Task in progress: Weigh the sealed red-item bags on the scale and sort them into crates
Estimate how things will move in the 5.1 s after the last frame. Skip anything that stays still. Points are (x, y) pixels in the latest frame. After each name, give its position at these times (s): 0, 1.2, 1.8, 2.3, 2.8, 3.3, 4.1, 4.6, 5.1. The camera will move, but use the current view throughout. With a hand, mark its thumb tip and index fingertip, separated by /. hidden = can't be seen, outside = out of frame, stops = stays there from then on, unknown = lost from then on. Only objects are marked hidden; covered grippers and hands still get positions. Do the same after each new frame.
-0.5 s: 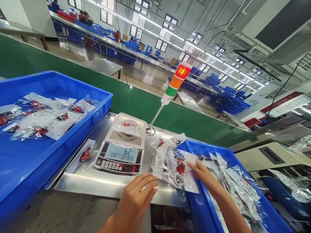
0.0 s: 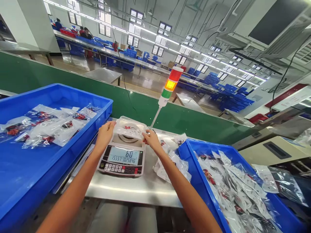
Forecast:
clear bag of red parts with white header: (85, 161) (91, 156) (93, 155) (89, 159) stops
clear bag of red parts with white header: (129, 131) (131, 129) (129, 131) (129, 131) (129, 131) (129, 131) (133, 130) (108, 153) (144, 201)
clear bag of red parts with white header: hidden hidden hidden (237, 205) (228, 177) (157, 182) (172, 135) (129, 132) (129, 132)
left hand: (113, 120)/(117, 122) (88, 153)/(93, 150) (90, 149)/(95, 146) (99, 148)/(103, 145) (130, 150)/(133, 146) (146, 178)/(150, 172) (128, 123)/(131, 125) (101, 144)/(105, 147) (119, 186)/(119, 193)
right hand: (143, 131)/(144, 131) (146, 132)/(146, 130) (203, 152)/(205, 156) (234, 197)/(232, 200) (209, 176)/(207, 167) (160, 178)/(159, 165) (184, 139)/(187, 140) (140, 146)/(136, 139) (153, 190)/(147, 187)

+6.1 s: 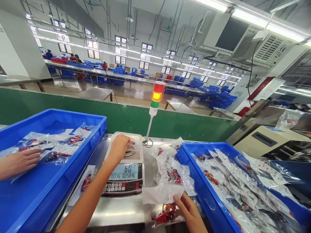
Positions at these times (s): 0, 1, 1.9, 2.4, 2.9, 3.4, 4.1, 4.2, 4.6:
clear bag of red parts with white header: (163, 206) (164, 207) (151, 205) (142, 199) (146, 206) (147, 207) (150, 201) (150, 202) (153, 220)
clear bag of red parts with white header: (129, 144) (102, 151) (131, 143) stops
left hand: (132, 142)/(130, 143) (96, 162)/(97, 151) unknown
right hand: (173, 194)/(166, 191) (174, 197)/(168, 188) (165, 201)/(159, 194) (175, 198)/(167, 199) (160, 207)/(158, 220) (155, 210)/(153, 204) (163, 201)/(155, 199) (163, 202)/(156, 198) (167, 208)/(163, 201)

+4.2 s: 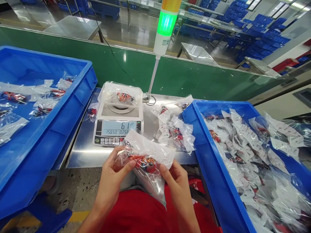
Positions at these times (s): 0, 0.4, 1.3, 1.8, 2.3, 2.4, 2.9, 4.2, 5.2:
clear bag of red parts with white header: (145, 160) (146, 179) (140, 160) (145, 165) (149, 163) (148, 163) (146, 163) (147, 157) (147, 153)
left hand: (137, 158)/(129, 148) (139, 167)/(135, 157) (145, 168)/(145, 159) (137, 174)/(138, 150) (143, 165)/(142, 160) (144, 165)/(142, 157) (146, 166)/(140, 151) (143, 159)/(141, 159) (140, 159)/(132, 151)
right hand: (159, 162)/(152, 155) (164, 169)/(159, 161) (153, 164)/(153, 154) (161, 165)/(160, 166) (160, 160)/(156, 161) (159, 159)/(154, 160) (155, 158)/(151, 161) (153, 157)/(153, 150) (158, 155)/(157, 146)

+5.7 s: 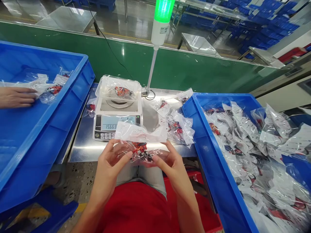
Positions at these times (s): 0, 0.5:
left hand: (133, 150)/(124, 145) (137, 152)/(130, 145)

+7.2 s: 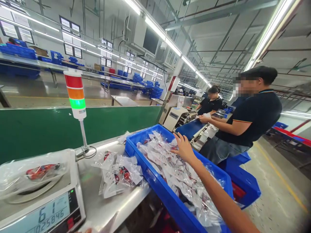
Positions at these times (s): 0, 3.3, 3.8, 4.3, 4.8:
clear bag of red parts with white header: hidden outside outside outside (99, 229)
right hand: (168, 150)/(171, 139) (93, 209)/(90, 227) (85, 214)/(91, 231) unknown

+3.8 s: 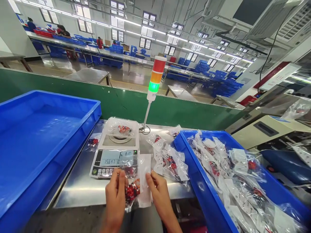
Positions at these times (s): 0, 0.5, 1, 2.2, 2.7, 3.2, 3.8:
clear bag of red parts with white header: (137, 183) (146, 187) (157, 190) (125, 173) (156, 152) (147, 129) (118, 128)
clear bag of red parts with white header: (122, 129) (122, 129) (122, 129) (122, 129) (122, 129) (119, 120) (96, 117)
left hand: (125, 170)/(125, 184) (106, 172)/(110, 179) (113, 172)/(121, 178) (117, 173)/(116, 176) (110, 116)/(112, 117) (114, 106)/(114, 112) (79, 104)/(75, 109)

